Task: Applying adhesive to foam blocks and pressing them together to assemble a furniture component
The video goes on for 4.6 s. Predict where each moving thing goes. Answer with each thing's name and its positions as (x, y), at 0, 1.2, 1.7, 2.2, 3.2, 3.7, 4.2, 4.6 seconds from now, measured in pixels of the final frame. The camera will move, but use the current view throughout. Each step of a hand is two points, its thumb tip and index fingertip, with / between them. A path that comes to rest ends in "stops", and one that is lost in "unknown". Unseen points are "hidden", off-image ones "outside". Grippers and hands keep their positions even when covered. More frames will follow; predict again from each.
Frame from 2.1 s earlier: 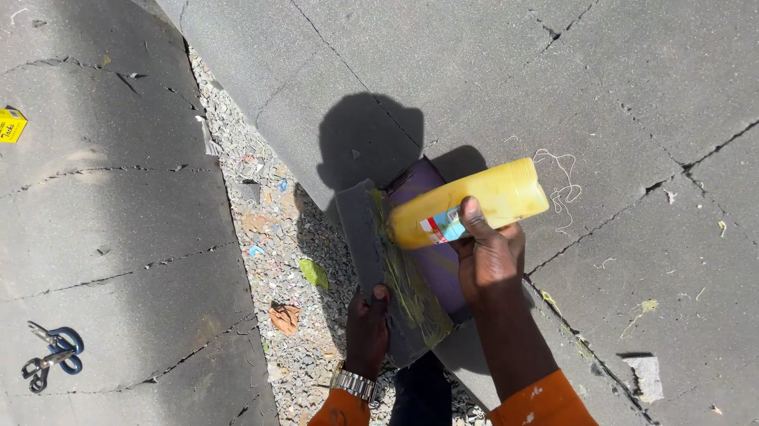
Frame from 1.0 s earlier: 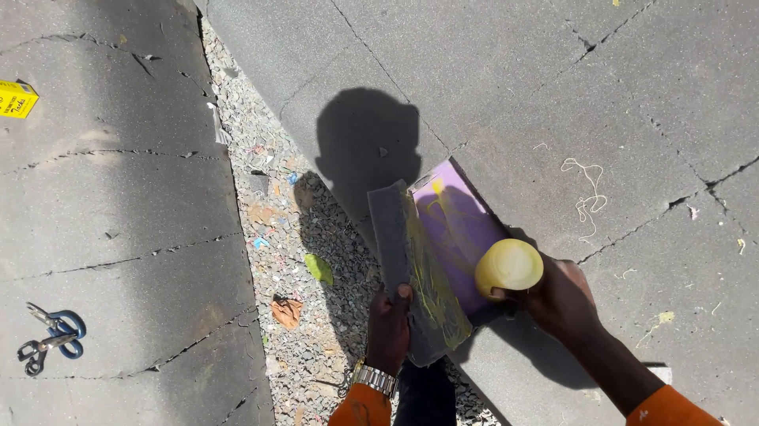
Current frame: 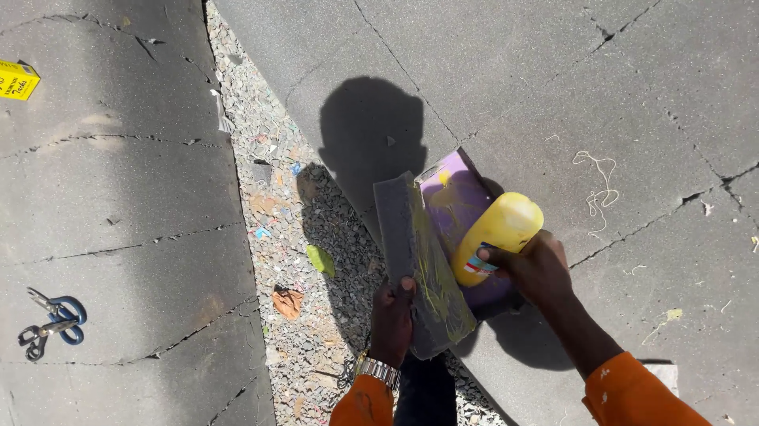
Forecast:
yellow glue bottle: (497, 239) (496, 225) (618, 229) (691, 295) outside outside outside outside
square grey foam block: (419, 265) (415, 262) (437, 243) (468, 252) stops
long grey foam block: (540, 373) (540, 373) (540, 373) (540, 373) (527, 364) (544, 379) (541, 371) (537, 368)
left hand: (410, 278)/(416, 294) (409, 277)/(400, 306) (461, 257)/(416, 235) (580, 376)/(581, 340) (650, 412)/(610, 417) outside outside outside
right hand: (480, 251)/(494, 247) (499, 227)/(490, 220) (621, 232)/(617, 220) (741, 298)/(694, 289) outside outside outside outside

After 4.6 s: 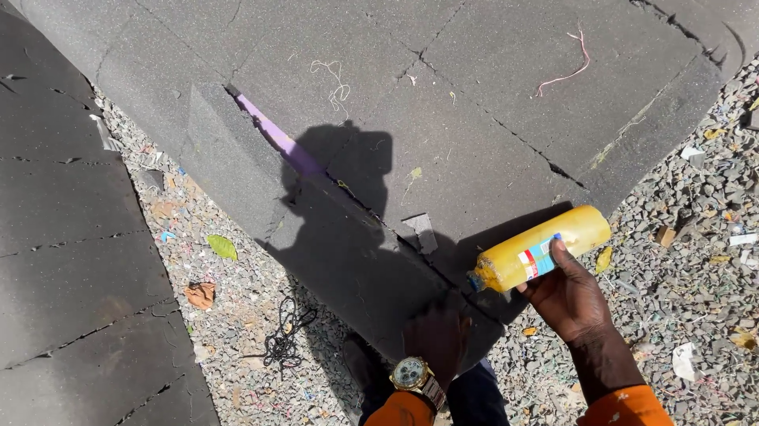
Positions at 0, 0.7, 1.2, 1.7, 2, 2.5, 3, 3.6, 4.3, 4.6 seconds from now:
yellow glue bottle: (541, 250) (549, 258) (534, 273) (498, 291) (519, 287) (515, 300) (514, 307) (528, 314) (550, 329) (539, 387)
long grey foam block: (353, 263) (354, 268) (353, 268) (347, 265) (355, 264) (351, 263) (358, 264) (357, 258) (356, 279) (356, 279)
left hand: (472, 320)/(456, 296) (435, 319)/(422, 333) (423, 329)/(412, 337) (413, 331)/(401, 338) (419, 332)/(408, 335) (419, 331)/(407, 335) (425, 328)/(412, 333) (404, 341)/(411, 343) (443, 347)/(425, 291) (428, 341)/(398, 281)
right hand: (555, 242)/(547, 239) (548, 269)/(544, 247) (535, 284)/(529, 265) (493, 298)/(493, 290) (513, 299)/(517, 275) (511, 308)/(510, 294) (517, 315)/(520, 297) (539, 318)/(534, 304) (575, 329)/(567, 326) (563, 393)/(554, 389)

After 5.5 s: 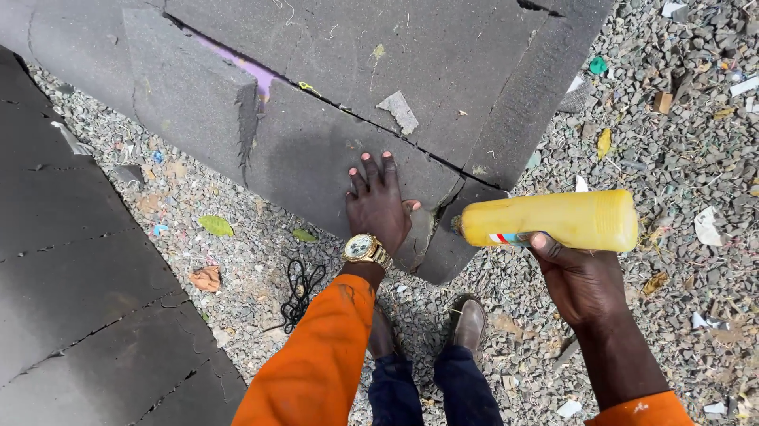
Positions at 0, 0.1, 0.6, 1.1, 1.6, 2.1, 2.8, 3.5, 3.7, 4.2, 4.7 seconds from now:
yellow glue bottle: (547, 221) (534, 223) (505, 200) (539, 226) (487, 222) (496, 192) (499, 246) (481, 291) (512, 283) (507, 215) (479, 200)
left hand: (414, 203)/(385, 155) (416, 203)/(385, 154) (421, 204)/(386, 156) (434, 192)/(387, 157) (420, 184)/(385, 159) (413, 185)/(386, 159) (438, 183)/(389, 153) (433, 172)/(387, 152) (423, 171)/(386, 153) (424, 222)/(437, 176) (423, 219)/(420, 196)
right hand: (539, 240)/(560, 200) (518, 244)/(547, 198) (490, 214)/(520, 179) (541, 233)/(557, 205) (456, 241)/(493, 210) (466, 206)/(512, 170) (483, 253)/(512, 232) (486, 292)/(488, 283) (539, 279)/(512, 269) (540, 213)/(503, 211) (507, 194)/(478, 196)

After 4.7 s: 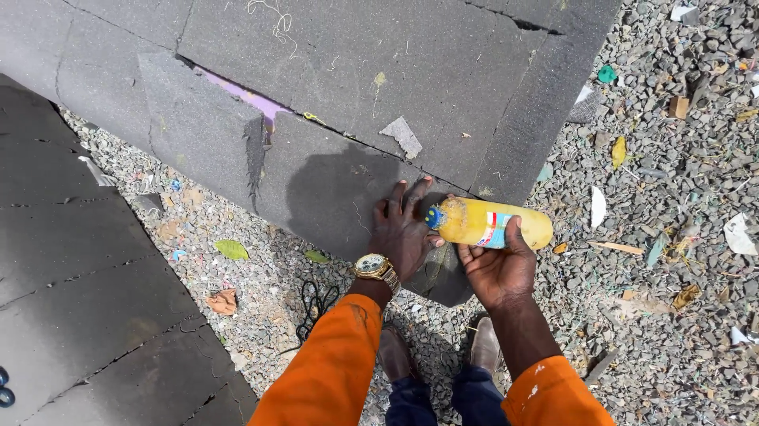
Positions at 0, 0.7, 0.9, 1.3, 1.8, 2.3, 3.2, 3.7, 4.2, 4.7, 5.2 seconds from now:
yellow glue bottle: (490, 224) (526, 171) (510, 119) (483, 87) stops
left hand: (434, 243)/(431, 219) (373, 326)/(360, 275) (335, 343)/(315, 292) (292, 285)/(271, 250) (202, 124)/(157, 82) (309, 190)/(288, 126) (325, 188)/(331, 137) (323, 190)/(337, 143) (314, 171)/(320, 136) (316, 171)/(324, 142) (324, 211)/(355, 162)
right hand: (519, 217)/(489, 218) (555, 161)/(519, 161) (537, 116)/(498, 125) (493, 130)/(484, 134) (312, 141)/(311, 155) (350, 177)/(367, 168) (331, 165)/(341, 140) (339, 166)/(343, 142) (356, 184)/(372, 153) (365, 191)/(382, 158) (392, 201)/(413, 182)

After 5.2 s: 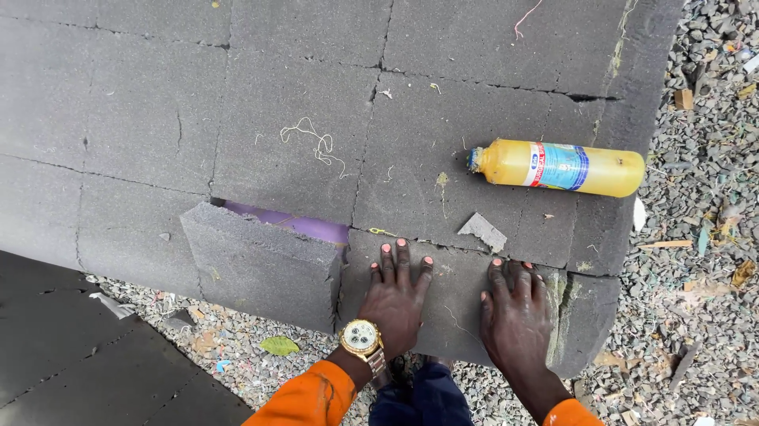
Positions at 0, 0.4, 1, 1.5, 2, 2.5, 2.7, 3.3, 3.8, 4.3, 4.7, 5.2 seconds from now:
square grey foam block: (262, 270) (262, 270) (265, 271) (285, 266) (287, 270) (279, 271) (284, 269) (287, 269) (288, 270) (283, 271) (281, 268) (275, 268)
left hand: (414, 323)/(429, 262) (383, 301)/(390, 256) (291, 278)/(294, 236) (251, 275)/(264, 243) (273, 277)/(273, 226) (268, 281)/(263, 232) (270, 273)/(266, 225) (280, 274)/(275, 217) (277, 279)/(269, 221) (231, 229)/(220, 207) (223, 250)/(230, 229) (215, 267)/(199, 220)
right hand: (484, 295)/(496, 267) (423, 337)/(428, 292) (304, 321)/(289, 277) (280, 289)/(300, 247) (294, 266)/(317, 239) (298, 282)/(346, 260) (276, 280)/(302, 265) (299, 241)/(320, 235) (302, 239)/(322, 236) (231, 238)/(236, 210) (232, 234)/(245, 234) (240, 230)/(239, 213)

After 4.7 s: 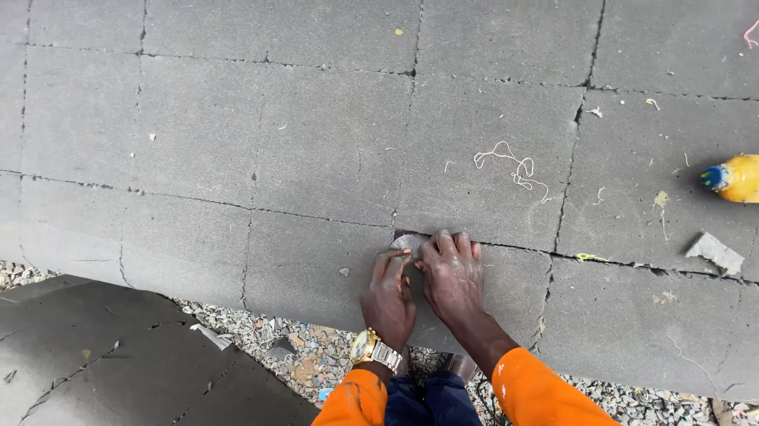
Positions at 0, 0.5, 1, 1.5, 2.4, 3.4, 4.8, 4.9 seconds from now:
left hand: (406, 279)/(413, 257) (410, 299)/(391, 251) (411, 273)/(392, 238) (417, 286)/(413, 266) (426, 248)/(422, 257) (486, 240)/(485, 254) (401, 326)/(389, 307) (386, 347)/(362, 325)
right hand: (416, 262)/(426, 261) (420, 258)/(418, 240) (407, 277)/(413, 268) (464, 276)/(461, 285) (432, 258)/(430, 274) (512, 252)/(503, 264) (512, 378)/(519, 361) (497, 377)/(519, 357)

